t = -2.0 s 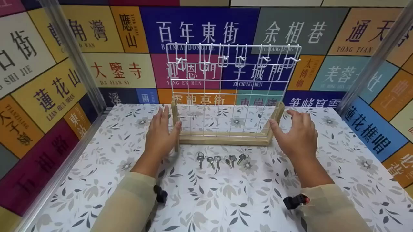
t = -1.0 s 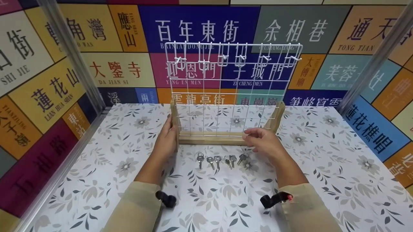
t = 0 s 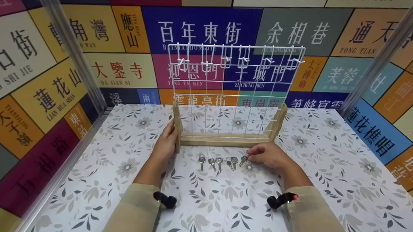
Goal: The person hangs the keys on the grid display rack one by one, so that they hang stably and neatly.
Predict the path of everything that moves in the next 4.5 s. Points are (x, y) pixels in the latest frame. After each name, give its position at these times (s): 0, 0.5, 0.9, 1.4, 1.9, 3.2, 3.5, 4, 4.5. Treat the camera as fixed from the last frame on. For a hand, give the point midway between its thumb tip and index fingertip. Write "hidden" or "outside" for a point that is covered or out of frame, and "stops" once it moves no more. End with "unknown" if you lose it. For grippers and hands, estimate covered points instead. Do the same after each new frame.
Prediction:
silver key with ring: (243, 160) (244, 160) (241, 151) (230, 139) (210, 111) (180, 76) (182, 75) (185, 70) (185, 70)
right hand: (252, 154) (252, 150) (247, 143) (236, 129) (215, 99) (184, 64) (186, 65) (200, 80) (222, 110)

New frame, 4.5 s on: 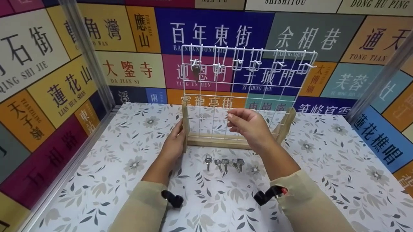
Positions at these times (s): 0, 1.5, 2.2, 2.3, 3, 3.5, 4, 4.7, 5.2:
silver key with ring: (240, 164) (240, 164) (240, 164) (240, 164) (239, 164) (238, 164) (238, 158) (236, 139) (229, 117)
right hand: (231, 112) (245, 159) (243, 161) (242, 161) (243, 163) (245, 160) (247, 152) (242, 131) (236, 105)

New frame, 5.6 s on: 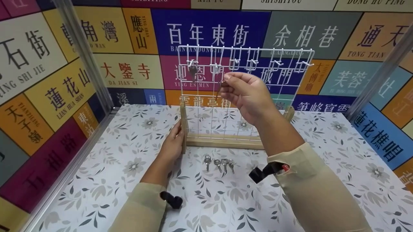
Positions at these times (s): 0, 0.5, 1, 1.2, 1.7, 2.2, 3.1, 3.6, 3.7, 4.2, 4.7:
silver key with ring: (222, 87) (218, 77) (216, 77) (217, 74) stops
small silver key with ring: (231, 166) (231, 166) (231, 166) (231, 166) (231, 166) (231, 166) (231, 166) (231, 166) (232, 166) (232, 165) (233, 152)
right hand: (228, 76) (224, 68) (228, 75) (229, 85) (238, 117) (237, 139) (235, 159) (235, 161) (235, 160) (235, 157) (236, 145)

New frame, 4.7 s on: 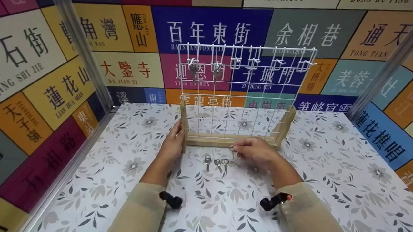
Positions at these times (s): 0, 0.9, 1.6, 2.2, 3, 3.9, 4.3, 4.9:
small silver key with ring: (234, 152) (241, 100) (240, 70) (240, 69) (235, 66) stops
right hand: (237, 145) (245, 91) (246, 61) (246, 60) (245, 82) (230, 139) (229, 151) (229, 160)

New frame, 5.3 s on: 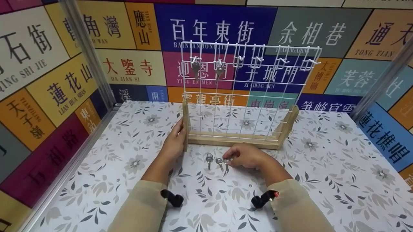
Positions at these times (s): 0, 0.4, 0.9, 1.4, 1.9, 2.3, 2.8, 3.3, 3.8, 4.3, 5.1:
silver key with ring: (226, 163) (226, 163) (230, 160) (235, 140) (249, 110) (260, 82) (262, 70) (259, 70) (256, 68) stops
right hand: (230, 159) (231, 156) (233, 149) (238, 130) (255, 99) (265, 70) (269, 57) (266, 60) (254, 92) (230, 123) (220, 150)

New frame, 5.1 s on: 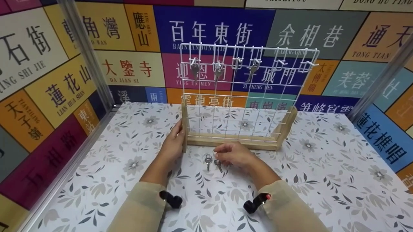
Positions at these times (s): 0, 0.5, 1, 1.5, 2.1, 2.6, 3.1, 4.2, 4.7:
silver key with ring: (218, 164) (218, 164) (216, 166) (218, 160) (229, 135) (254, 108) (280, 77) (280, 74) (277, 72)
right hand: (219, 151) (219, 158) (220, 157) (224, 150) (235, 126) (264, 98) (290, 68) (290, 65) (268, 93)

